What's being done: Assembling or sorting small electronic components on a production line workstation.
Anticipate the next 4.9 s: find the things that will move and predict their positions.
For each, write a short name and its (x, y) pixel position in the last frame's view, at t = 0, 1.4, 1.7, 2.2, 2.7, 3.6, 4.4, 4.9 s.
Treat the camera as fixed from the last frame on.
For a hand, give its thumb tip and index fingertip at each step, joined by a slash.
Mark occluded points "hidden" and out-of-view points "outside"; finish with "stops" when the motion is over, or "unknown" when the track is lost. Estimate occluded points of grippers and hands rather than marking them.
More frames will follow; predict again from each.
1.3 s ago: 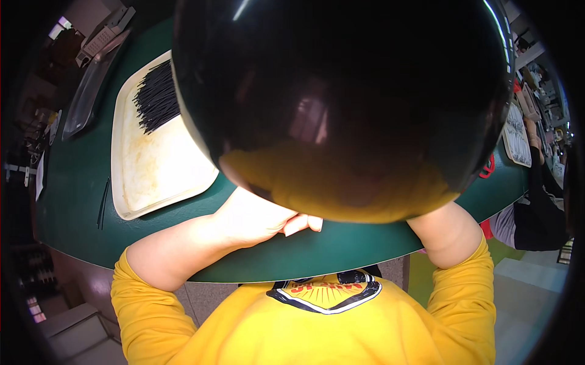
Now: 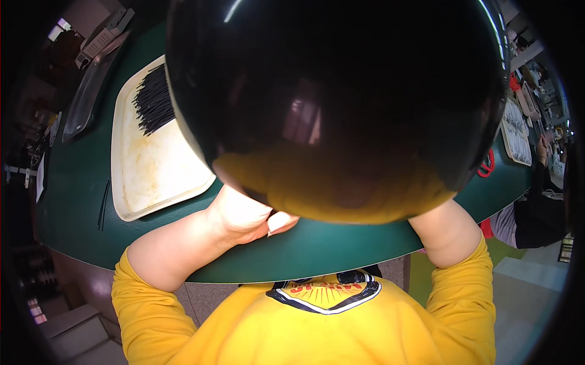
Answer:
left hand: (296, 170)/(312, 185) (288, 163)/(302, 192) (296, 164)/(314, 190) (291, 179)/(301, 174) (298, 152)/(302, 194) (294, 161)/(303, 195) (293, 154)/(299, 197) (291, 157)/(307, 193)
right hand: (344, 145)/(331, 143) (345, 137)/(345, 148) (321, 153)/(307, 133) (354, 131)/(351, 152) (348, 132)/(343, 131) (340, 133)/(335, 156) (346, 142)/(342, 146) (319, 166)/(317, 164)

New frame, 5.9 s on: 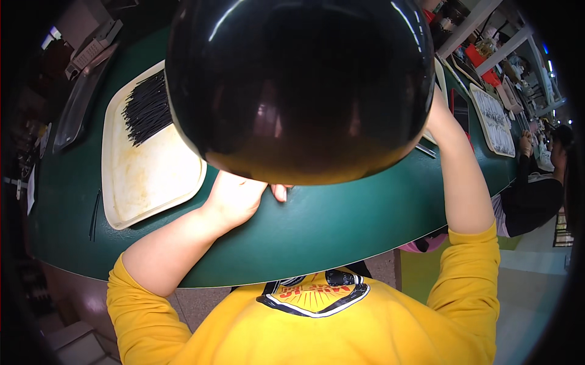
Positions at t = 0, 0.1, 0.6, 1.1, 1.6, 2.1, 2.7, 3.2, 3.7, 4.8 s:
bunch of thin black rods: hidden (265, 189) (264, 181) hidden hidden hidden (260, 207) (253, 199) (259, 199) hidden
left hand: (274, 158)/(285, 180) (272, 151)/(284, 178) (300, 183)/(305, 200) (285, 183)/(286, 193) (275, 175)/(280, 184) (290, 184)/(292, 197) (278, 172)/(287, 188) (261, 149)/(274, 168) (268, 162)/(278, 177) (276, 179)/(288, 183)
right hand: (385, 94)/(395, 74) (383, 92)/(391, 69) (338, 137)/(322, 116) (311, 155)/(304, 136) (334, 135)/(321, 118) (316, 168)/(295, 150) (347, 115)/(325, 100) (279, 291)/(250, 295) (285, 342)/(259, 350) (318, 156)/(310, 142)

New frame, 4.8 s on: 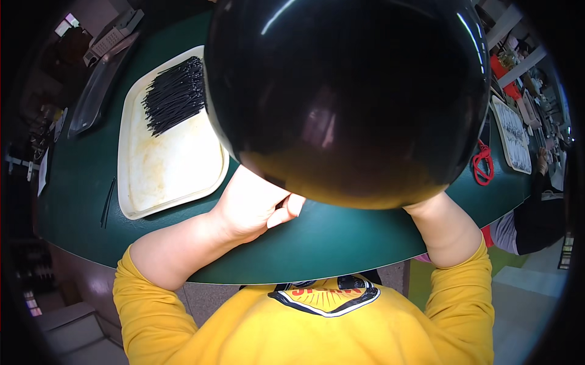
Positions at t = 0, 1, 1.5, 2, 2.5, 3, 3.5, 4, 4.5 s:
bunch of thin black rods: hidden hidden (283, 209) (279, 209) (282, 207) (311, 210) (302, 209) (294, 208) (285, 208)
left hand: (300, 180)/(312, 185) (312, 182)/(317, 190) (302, 174)/(309, 197) (301, 174)/(311, 189) (299, 170)/(311, 191) (309, 174)/(334, 189) (304, 183)/(309, 190) (308, 190)/(317, 188) (302, 177)/(312, 192)
right hand: (345, 161)/(338, 146) (341, 162)/(323, 144) (358, 134)/(336, 131) (347, 157)/(345, 150) (355, 159)/(346, 134) (328, 151)/(311, 138) (329, 155)/(317, 143) (330, 146)/(326, 119) (346, 148)/(342, 148)

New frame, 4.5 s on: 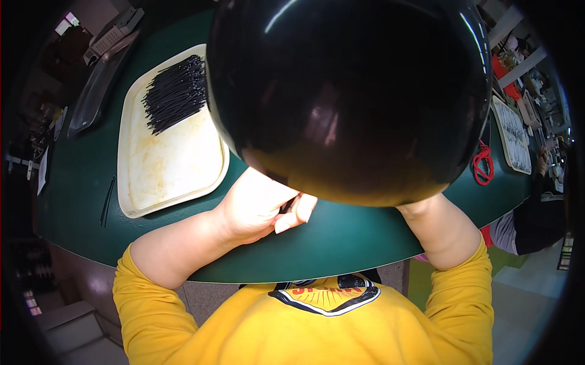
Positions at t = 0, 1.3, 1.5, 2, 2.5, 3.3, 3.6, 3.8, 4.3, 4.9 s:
bunch of thin black rods: (287, 206) hidden hidden hidden (277, 191) hidden hidden hidden hidden hidden
left hand: (304, 176)/(314, 191) (312, 181)/(320, 178) (309, 178)/(313, 177) (302, 172)/(303, 176) (291, 167)/(302, 164) (304, 175)/(304, 149) (306, 178)/(305, 151) (304, 178)/(305, 153) (305, 181)/(304, 155) (293, 189)/(302, 170)
right hand: (348, 147)/(344, 147) (340, 154)/(331, 139) (350, 155)/(356, 166) (341, 159)/(335, 156) (340, 154)/(334, 153) (342, 155)/(339, 155) (340, 139)/(336, 141) (342, 155)/(338, 158) (345, 144)/(337, 146) (347, 141)/(339, 147)

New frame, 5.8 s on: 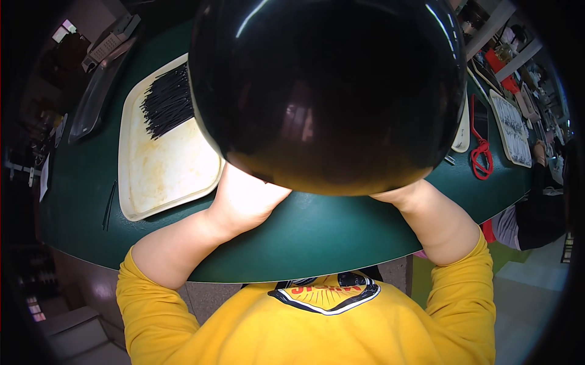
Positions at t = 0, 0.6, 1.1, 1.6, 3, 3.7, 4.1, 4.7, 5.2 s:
left hand: (300, 176)/(298, 152) (296, 177)/(298, 156) (304, 169)/(308, 166) (305, 171)/(310, 168) (290, 164)/(300, 166) (286, 172)/(294, 173) (289, 168)/(299, 176) (287, 159)/(300, 170) (291, 165)/(296, 183)
right hand: (332, 147)/(322, 147) (337, 147)/(330, 150) (341, 145)/(331, 144) (335, 148)/(326, 146) (335, 139)/(331, 126) (333, 143)/(320, 142) (323, 157)/(311, 147) (346, 118)/(344, 142) (347, 123)/(338, 141)

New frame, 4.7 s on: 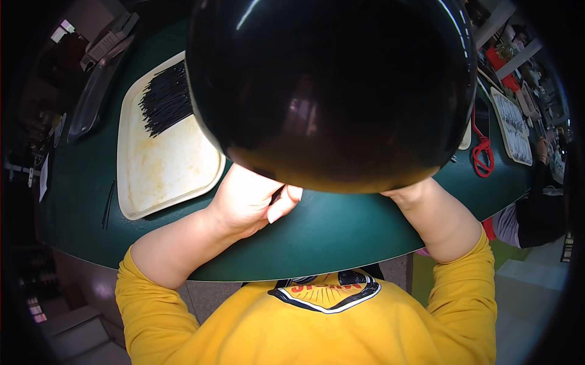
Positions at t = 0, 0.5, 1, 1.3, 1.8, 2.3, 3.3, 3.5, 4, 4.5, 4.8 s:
bunch of thin black rods: (276, 195) (277, 196) (277, 197) (310, 195) (304, 223) (300, 208) hidden hidden hidden hidden hidden
left hand: (290, 157)/(304, 167) (295, 163)/(300, 181) (288, 155)/(302, 172) (300, 159)/(325, 175) (323, 185)/(332, 189) (305, 178)/(321, 180) (302, 178)/(307, 171) (307, 184)/(313, 172) (192, 132)/(186, 109) (151, 157)/(141, 129) (165, 146)/(159, 111)
right hand: (351, 115)/(349, 139) (352, 120)/(343, 139) (343, 132)/(338, 129) (345, 136)/(333, 148) (322, 157)/(317, 162) (343, 121)/(347, 150) (418, 73)/(397, 60) (422, 75)/(375, 66) (379, 95)/(362, 90) (381, 83)/(339, 74) unknown

